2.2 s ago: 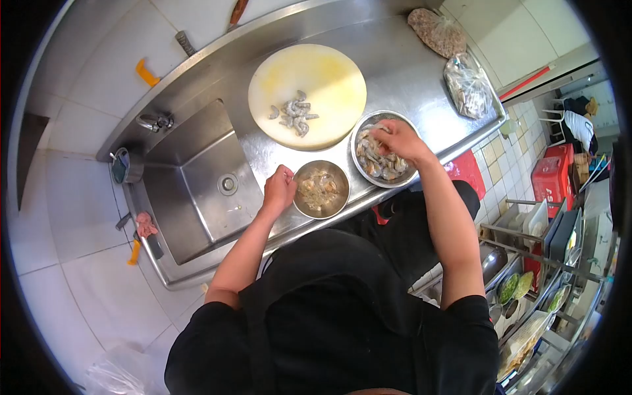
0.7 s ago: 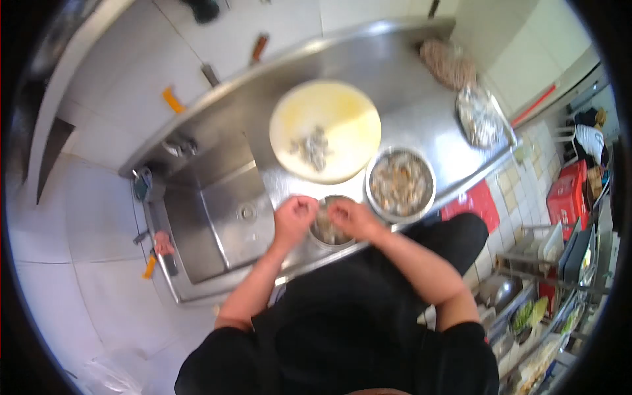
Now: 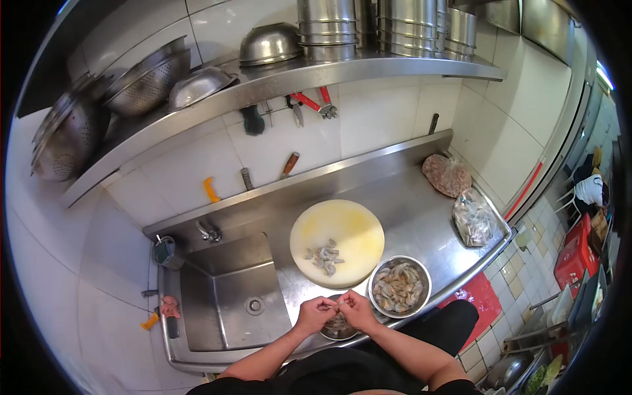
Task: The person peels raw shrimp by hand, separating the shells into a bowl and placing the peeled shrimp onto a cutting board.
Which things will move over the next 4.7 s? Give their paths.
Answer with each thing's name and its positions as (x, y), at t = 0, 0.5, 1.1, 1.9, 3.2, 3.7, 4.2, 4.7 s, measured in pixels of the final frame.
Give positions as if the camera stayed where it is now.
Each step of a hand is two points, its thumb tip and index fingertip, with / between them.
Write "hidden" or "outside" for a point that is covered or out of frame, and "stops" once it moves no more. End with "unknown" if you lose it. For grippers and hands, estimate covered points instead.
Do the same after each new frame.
raw gray shrimp: (337, 304) (329, 306) (334, 299) (316, 287) hidden hidden hidden hidden
raw gray shrimp: hidden hidden hidden hidden hidden (402, 274) (359, 283) (348, 292)
left hand: (336, 306)/(334, 303) (329, 307)/(329, 299) (332, 299)/(328, 295) (320, 288)/(320, 281) (354, 290)/(351, 283) (355, 292)/(353, 286) (358, 285)/(360, 277) (342, 293)/(345, 286)
right hand: (339, 302)/(339, 300) (342, 313)/(341, 311) (340, 298)/(338, 303) (345, 311)/(348, 310) (389, 285)/(397, 283) (399, 275)/(401, 278) (366, 279)/(364, 282) (350, 288)/(349, 297)

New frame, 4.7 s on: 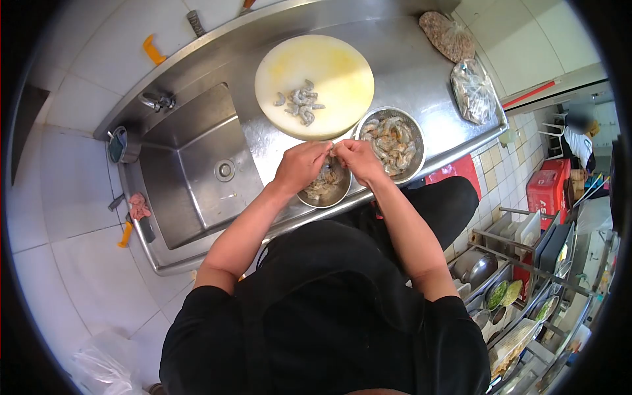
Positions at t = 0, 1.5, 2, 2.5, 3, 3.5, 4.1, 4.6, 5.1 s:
raw gray shrimp: (333, 149) (313, 165) (314, 166) (306, 167) (305, 166) (297, 158) (310, 165) (291, 149) (309, 81)
left hand: (326, 151)/(330, 141) (310, 165)/(312, 160) (308, 165)/(315, 154) (302, 168)/(303, 160) (301, 164)/(303, 156) (292, 155)/(293, 148) (307, 167)/(309, 160) (296, 153)/(294, 145) (294, 124)/(278, 99)
right hand: (335, 143)/(333, 154) (317, 166)/(315, 162) (321, 160)/(318, 165) (329, 160)/(331, 160) (314, 172)/(320, 168) (317, 174)/(324, 173) (315, 162)/(314, 158) (324, 171)/(326, 167) (386, 126)/(389, 128)

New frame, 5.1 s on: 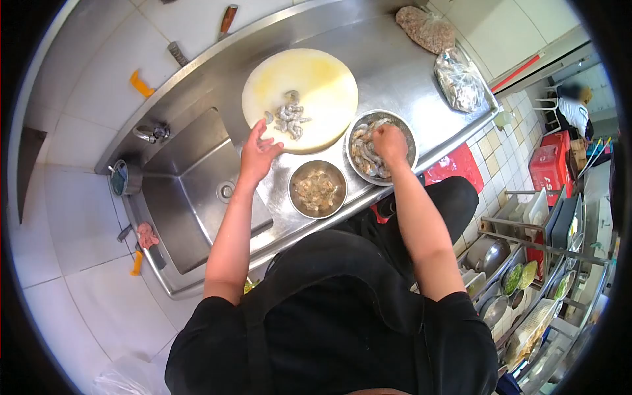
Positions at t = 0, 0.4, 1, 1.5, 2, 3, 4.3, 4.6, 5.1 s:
raw gray shrimp: hidden (372, 126) (331, 150) (296, 172) (308, 173) (311, 180) (304, 170) (301, 173) (295, 175)
left hand: (282, 141)/(264, 118) (285, 163)/(280, 153) (321, 149)/(321, 132) (295, 170)/(296, 161) (307, 174)/(307, 167) (304, 175)/(306, 169) (295, 173)/(293, 162) (294, 174)/(296, 165) (284, 173)/(285, 165)
right hand: (374, 129)/(377, 131) (366, 130)/(373, 131) (339, 151)/(340, 157) (314, 192)/(314, 187) (314, 177)/(313, 168) (315, 176)/(315, 177) (319, 174)/(321, 168) (314, 175)/(318, 174) (317, 185)/(319, 183)

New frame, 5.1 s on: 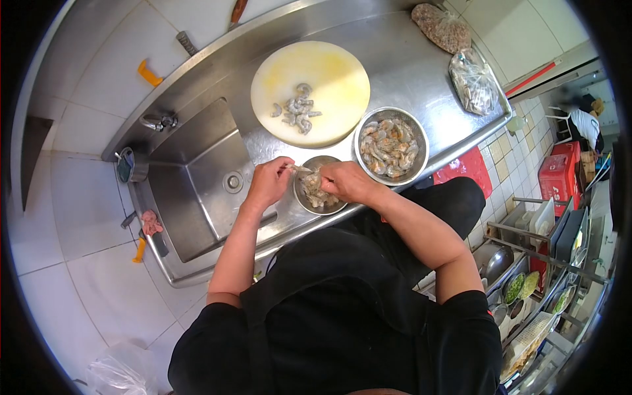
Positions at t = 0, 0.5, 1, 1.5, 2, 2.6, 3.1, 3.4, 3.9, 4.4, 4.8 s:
raw gray shrimp: (301, 170) (314, 166) (320, 171) (299, 168) (311, 173) (314, 170) (291, 117) hidden hidden hidden hidden
raw gray shrimp: hidden hidden hidden hidden hidden hidden hidden hidden (403, 139) (344, 138) (319, 149)
left hand: (290, 167)/(291, 160) (301, 172)/(300, 163) (312, 177)/(309, 168) (288, 169)/(288, 160) (306, 173)/(309, 164) (304, 170)/(305, 163) (287, 123)/(282, 120) (276, 142)/(274, 135) (256, 158)/(254, 153) (342, 145)/(343, 140) (310, 151)/(308, 144)
right hand: (323, 182)/(325, 180) (316, 171)/(316, 167) (321, 169)/(321, 165) (322, 191)/(320, 177) (317, 174)/(315, 164) (325, 172)/(327, 169) (332, 181)/(330, 175) (404, 122)/(406, 123) (404, 132)/(409, 131) (359, 141)/(362, 146) (340, 143)/(346, 128)

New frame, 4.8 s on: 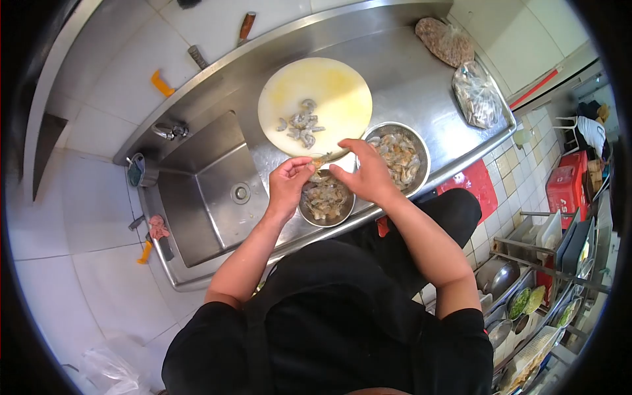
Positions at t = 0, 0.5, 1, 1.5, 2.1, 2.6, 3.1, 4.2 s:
raw gray shrimp: (319, 162) (325, 174) (297, 178) (317, 190) (315, 195) (323, 195) (300, 187) (297, 180)
left hand: (311, 164)/(309, 158) (320, 177)/(319, 166) (297, 179)/(296, 167) (315, 194)/(315, 181) (310, 197)/(313, 188) (317, 196)/(319, 186) (302, 187)/(300, 179) (299, 180)/(298, 174)
right hand: (337, 156)/(344, 142) (330, 172)/(333, 170) (332, 199)/(333, 188) (320, 191)/(321, 181) (320, 188)/(319, 186) (326, 180)/(324, 185) (335, 183)/(336, 181) (328, 203)/(334, 200)

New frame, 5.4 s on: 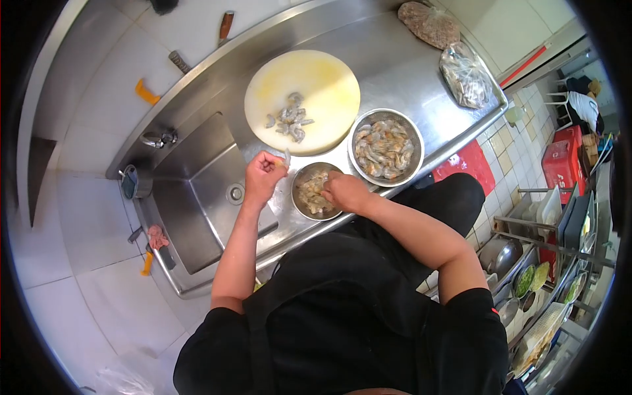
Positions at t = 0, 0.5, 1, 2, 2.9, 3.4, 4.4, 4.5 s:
raw gray shrimp: (286, 158) (285, 125) hidden hidden hidden hidden hidden hidden
raw gray shrimp: hidden hidden (372, 148) (315, 163) (294, 161) (311, 164) (304, 168) (303, 167)
left hand: (286, 164)/(281, 160) (285, 123)/(285, 126) (306, 143)/(304, 133) (309, 169)/(309, 157) (290, 165)/(288, 161) (305, 170)/(302, 165) (302, 168)/(304, 153) (301, 164)/(301, 154)
right hand: (325, 193)/(329, 189) (369, 152)/(371, 148) (377, 148)/(380, 149) (316, 169)/(316, 159) (322, 171)/(322, 168) (308, 164)/(306, 160) (318, 180)/(312, 171) (317, 178)/(314, 172)

